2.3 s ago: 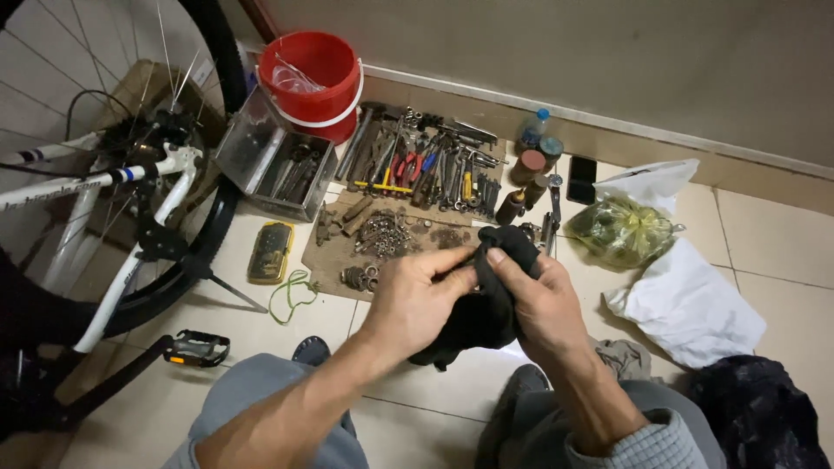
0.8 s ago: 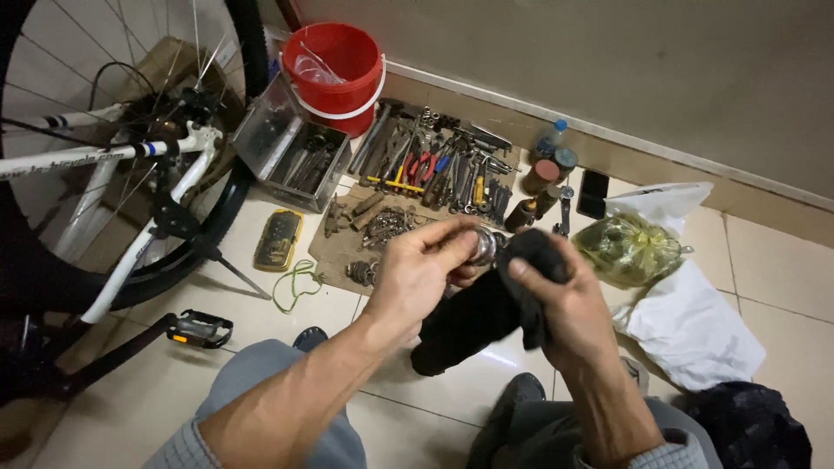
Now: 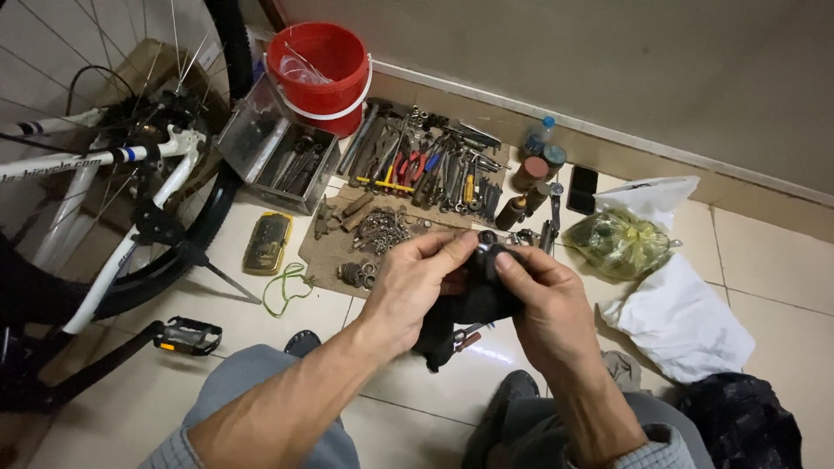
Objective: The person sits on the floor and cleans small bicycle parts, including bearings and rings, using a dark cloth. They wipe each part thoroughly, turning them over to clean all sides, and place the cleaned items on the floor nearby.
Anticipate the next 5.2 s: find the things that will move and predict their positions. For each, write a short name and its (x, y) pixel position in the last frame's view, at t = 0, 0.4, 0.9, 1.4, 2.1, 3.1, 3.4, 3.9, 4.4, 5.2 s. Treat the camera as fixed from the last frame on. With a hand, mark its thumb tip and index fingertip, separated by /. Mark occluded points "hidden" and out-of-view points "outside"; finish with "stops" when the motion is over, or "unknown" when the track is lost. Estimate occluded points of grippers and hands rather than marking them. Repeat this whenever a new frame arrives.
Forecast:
dark cloth: (472, 300) (462, 312) (469, 311) (482, 303) (479, 324) (495, 312) (491, 318) (500, 317) (481, 326) (481, 324)
silver metal bearing ring: (471, 256) (471, 262) (481, 250) (483, 251) (480, 298) (490, 305) (480, 292) (497, 281) (479, 298) (487, 288)
left hand: (485, 236)/(482, 239) (473, 242)/(471, 238) (480, 236)/(486, 237) (475, 233)/(483, 227) (485, 271)/(493, 276) (491, 276)/(498, 293) (482, 260)/(490, 280) (506, 300)/(498, 271) (485, 279)/(486, 281) (486, 279)/(480, 273)
right hand: (500, 255)/(493, 250) (476, 280)/(478, 262) (504, 262)/(491, 249) (532, 255)/(534, 241) (499, 271)/(501, 271) (500, 271)/(495, 260) (493, 284)/(488, 260) (500, 285)/(498, 255) (497, 300)/(498, 266) (490, 284)/(502, 261)

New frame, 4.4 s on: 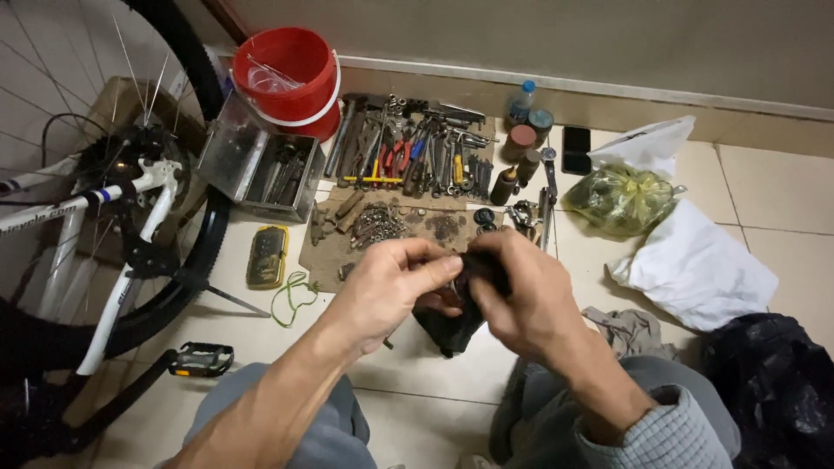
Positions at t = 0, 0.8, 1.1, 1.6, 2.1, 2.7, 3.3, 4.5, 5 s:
dark cloth: (465, 310) (466, 308) (483, 286) (465, 279) (498, 247) (472, 293) (518, 277) (481, 303) (496, 324)
silver metal bearing ring: (457, 283) (464, 271) (443, 233) (448, 232) (453, 231) (465, 244) (471, 281) (468, 278) (476, 279)
left hand: (459, 263)/(464, 264) (460, 263)/(457, 257) (438, 243)/(434, 206) (443, 233)/(446, 223) (449, 246)/(443, 212) (464, 245)/(466, 222) (475, 268)/(485, 252) (476, 253)/(473, 267) (485, 285)/(473, 300)
right hand: (479, 281)/(473, 247) (470, 266)/(480, 242) (509, 230)/(509, 218) (481, 281)/(465, 224) (543, 243)/(550, 198) (472, 271)/(481, 232) (581, 239)/(557, 207) (486, 268)/(481, 248) (495, 282)/(487, 271)

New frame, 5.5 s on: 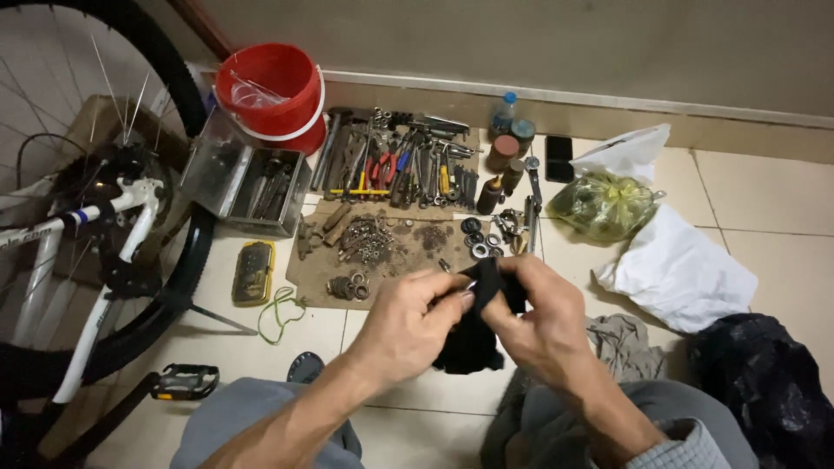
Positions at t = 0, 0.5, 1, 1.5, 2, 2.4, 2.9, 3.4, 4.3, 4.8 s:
dark cloth: (477, 323) (473, 322) (476, 311) (478, 309) (478, 315) (462, 324) (495, 308) (467, 316) (489, 312) (484, 320)
silver metal bearing ring: (468, 288) (476, 277) (478, 271) (473, 277) (473, 275) (471, 268) (459, 261) (459, 264) (460, 269) (465, 275)
left hand: (468, 297)/(474, 297) (474, 298)/(474, 267) (469, 288)/(469, 264) (473, 293)/(474, 272) (477, 291)/(478, 261) (471, 287)/(470, 262) (451, 251)/(461, 251) (457, 258)/(466, 250) (461, 279)/(473, 284) (467, 285)/(476, 283)
right hand: (484, 290)/(489, 273) (494, 283)/(494, 271) (486, 283)/(479, 276) (497, 293)/(496, 268) (489, 289)/(501, 267) (488, 282)/(479, 271) (526, 259)/(522, 243) (463, 283)/(462, 270) (491, 265)/(486, 249) (493, 271)/(487, 259)

